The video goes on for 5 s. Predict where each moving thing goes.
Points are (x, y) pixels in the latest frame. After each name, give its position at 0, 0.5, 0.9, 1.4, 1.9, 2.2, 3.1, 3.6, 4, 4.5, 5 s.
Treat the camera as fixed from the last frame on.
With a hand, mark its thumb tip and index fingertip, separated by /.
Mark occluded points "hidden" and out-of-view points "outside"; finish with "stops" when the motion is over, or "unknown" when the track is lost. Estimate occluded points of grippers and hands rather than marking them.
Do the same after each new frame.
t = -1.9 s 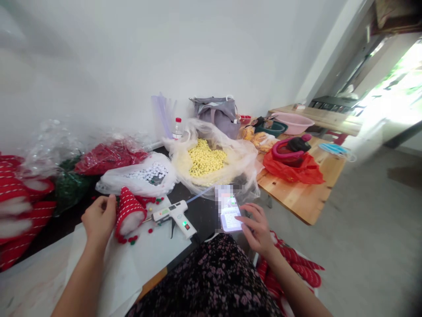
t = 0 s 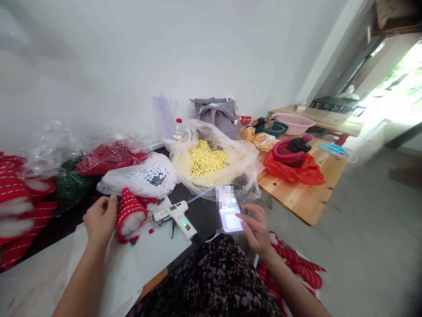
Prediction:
right hand: (244, 221)/(236, 217) (239, 227)/(230, 221) (242, 225)/(234, 225) (233, 225)/(226, 215) (236, 223)/(229, 213) (239, 221)/(233, 211) (243, 223)/(234, 218) (238, 221)/(231, 212) (241, 220)/(239, 206) (232, 225)/(235, 206) (241, 227)/(236, 217)

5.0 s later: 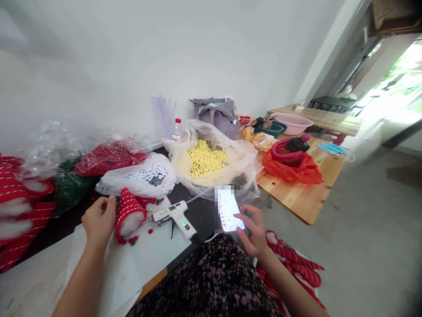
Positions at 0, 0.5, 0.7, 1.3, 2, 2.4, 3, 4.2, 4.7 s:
right hand: (240, 227)/(235, 216) (242, 231)/(235, 228) (242, 231)/(235, 227) (241, 234)/(233, 228) (249, 220)/(242, 215) (248, 219)/(241, 214) (245, 220)/(238, 213) (241, 217)/(236, 206) (241, 220)/(233, 219)

